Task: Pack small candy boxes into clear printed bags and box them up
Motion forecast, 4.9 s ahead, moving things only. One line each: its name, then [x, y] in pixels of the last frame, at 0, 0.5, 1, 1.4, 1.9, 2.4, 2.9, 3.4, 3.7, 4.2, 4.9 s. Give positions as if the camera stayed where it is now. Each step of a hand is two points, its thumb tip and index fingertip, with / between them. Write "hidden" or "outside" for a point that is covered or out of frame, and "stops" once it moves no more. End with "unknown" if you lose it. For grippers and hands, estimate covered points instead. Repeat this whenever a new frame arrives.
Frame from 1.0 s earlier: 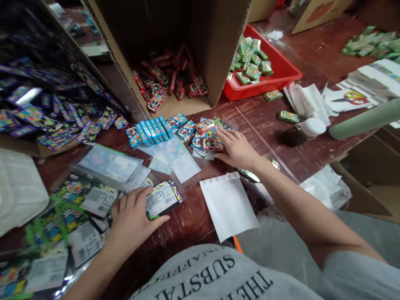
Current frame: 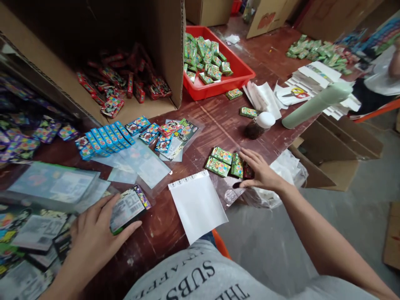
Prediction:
green and black printed bag: [119, 215] [99, 258] [92, 266] [89, 267] [93, 257] [98, 246] [101, 235] [105, 255] [113, 248] [114, 254] [110, 262]
red candy box: [248, 170] [156, 218] [124, 228] [117, 236] hidden hidden hidden hidden hidden hidden hidden
green candy box: [238, 165] [140, 220] [140, 210] [131, 224] [127, 221] [120, 214] [116, 206] [113, 198] [108, 198] [115, 204] hidden
left hand: [132, 217]/[119, 194] [118, 262]/[101, 236] [121, 267]/[94, 242] [124, 264]/[93, 241] [124, 255]/[92, 235] [129, 239]/[92, 223] [131, 229]/[90, 211] [102, 218]/[111, 205] [107, 222]/[103, 206] [112, 230]/[100, 217] [101, 241]/[96, 228]
right hand: [239, 185]/[239, 152] [156, 237]/[129, 205] [151, 226]/[114, 206] [134, 244]/[95, 229] [140, 227]/[111, 217] [132, 226]/[99, 211] [133, 227]/[97, 200] [103, 201]/[101, 191] [99, 199]/[92, 192] [105, 208]/[97, 207] [116, 226]/[114, 211]

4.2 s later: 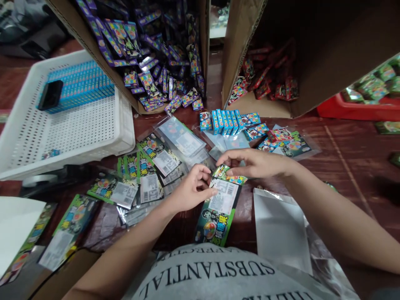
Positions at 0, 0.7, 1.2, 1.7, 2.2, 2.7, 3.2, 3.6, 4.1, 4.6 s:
green and black printed bag: [218, 211] [209, 213] [215, 214] [217, 217] [231, 217] [251, 225] [251, 225] [247, 230] [209, 221] [216, 225]
left hand: [217, 192]/[209, 175] [205, 193]/[201, 180] [203, 181]/[201, 180] [212, 181]/[210, 182] [230, 189]/[227, 188] [264, 201]/[266, 200] [258, 198]/[260, 196] [248, 202]/[251, 197] [203, 179]/[200, 164] [201, 210]/[191, 202]
right hand: [227, 175]/[217, 169] [222, 191]/[223, 178] [227, 191]/[226, 185] [227, 186]/[228, 187] [261, 190]/[251, 185] [263, 190]/[259, 185] [291, 194]/[284, 181] [258, 201]/[263, 174] [243, 189]/[258, 156] [227, 189]/[242, 161]

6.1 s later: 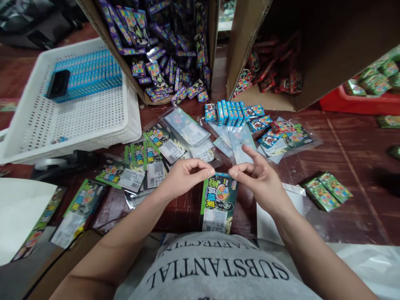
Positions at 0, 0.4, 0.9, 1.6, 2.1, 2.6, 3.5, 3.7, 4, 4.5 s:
green and black printed bag: [219, 203] [220, 204] [222, 209] [69, 218] [68, 213] stops
green and black printed bag: [121, 176] [121, 176] [121, 176] [120, 183] [108, 169] [191, 198] [204, 177] [200, 176] [199, 169] [204, 166]
blue candy box: [210, 112] [210, 112] [210, 112] [210, 112] [210, 112] [210, 112] [210, 112] [210, 112] [210, 112] [212, 129]
left hand: [215, 173]/[213, 173] [218, 178]/[216, 174] [215, 182]/[214, 177] [54, 201]/[57, 190] [80, 180]/[112, 189] unknown
right hand: [232, 170]/[241, 147] [236, 180]/[238, 179] [228, 183]/[224, 178] [138, 194]/[124, 177] [132, 192]/[125, 186] [197, 174]/[192, 162] [210, 169]/[210, 159] [208, 168]/[207, 171] [204, 150]/[209, 146] [202, 117]/[192, 97]

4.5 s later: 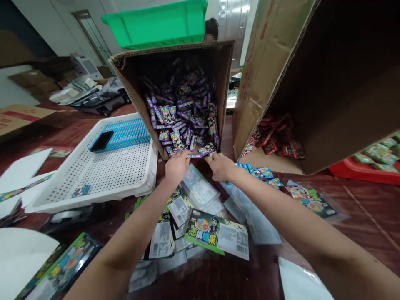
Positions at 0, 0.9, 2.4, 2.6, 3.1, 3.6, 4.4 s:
green and black printed bag: [217, 234] hidden [221, 243] [214, 258] [202, 264] [202, 270] [209, 271]
purple candy box: [195, 155] [215, 238] outside [288, 286] [261, 274] [256, 296] [251, 281]
blue candy box: [224, 191] [232, 244] [283, 288] [263, 276] [244, 263] [240, 286] hidden
left hand: [188, 160]/[191, 156] [217, 262]/[217, 210] [226, 278]/[242, 233] [221, 299]/[232, 243] outside/[214, 246] outside/[213, 252] outside/[226, 255]
right hand: [215, 178]/[207, 160] [229, 274]/[222, 219] outside/[275, 270] outside/[254, 260] [248, 294]/[242, 250] outside/[235, 270] outside/[244, 260]

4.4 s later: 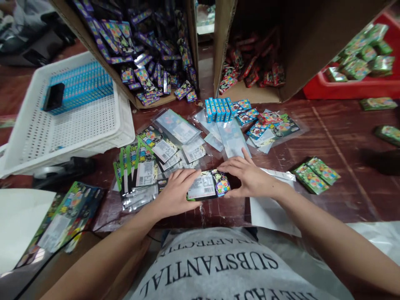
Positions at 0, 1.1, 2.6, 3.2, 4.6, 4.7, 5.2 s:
green and black printed bag: [193, 187] [200, 178] [202, 177] [202, 177] [202, 176] [199, 181] [190, 178]
red candy box: [270, 118] [270, 118] [219, 204] [226, 211] [236, 170] [232, 173] [228, 149]
green candy box: [311, 179] [311, 179] [239, 203] [248, 195] [252, 166] [248, 168] [244, 147]
left hand: [199, 201]/[203, 171] [231, 163]/[233, 140] [206, 206]/[211, 206] [217, 216]/[227, 209] [205, 192]/[210, 160] [201, 197]/[207, 164] [194, 193]/[195, 161]
right hand: [225, 197]/[217, 171] [289, 166]/[298, 133] [241, 218]/[229, 189] [249, 209]/[240, 183] [249, 181]/[232, 147] [244, 183]/[225, 149] [229, 167]/[217, 136]

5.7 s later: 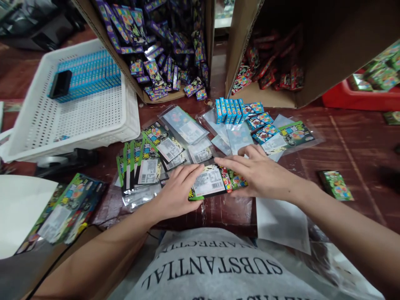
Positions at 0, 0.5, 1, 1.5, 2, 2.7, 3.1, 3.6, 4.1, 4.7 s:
green and black printed bag: [199, 182] [199, 177] [216, 196] [214, 199] [218, 199] [247, 209] [253, 211] [252, 212] [239, 215] [211, 181]
green candy box: [238, 178] [219, 159] hidden hidden hidden hidden hidden hidden hidden hidden
left hand: [199, 197]/[206, 166] [207, 193]/[197, 158] [213, 180]/[209, 159] [206, 168]/[209, 168] [216, 171]/[215, 170] [262, 185]/[259, 186] [275, 188]/[275, 189] [263, 190]/[266, 188] [252, 194]/[250, 187] [188, 190]/[181, 176]
right hand: [230, 192]/[215, 160] [226, 173]/[221, 155] [230, 167]/[220, 164] [230, 177]/[230, 170] [230, 176]/[227, 173] [287, 176]/[276, 166] [282, 177]/[276, 175] [283, 194]/[277, 173] [258, 191]/[283, 159] [247, 174]/[270, 148]

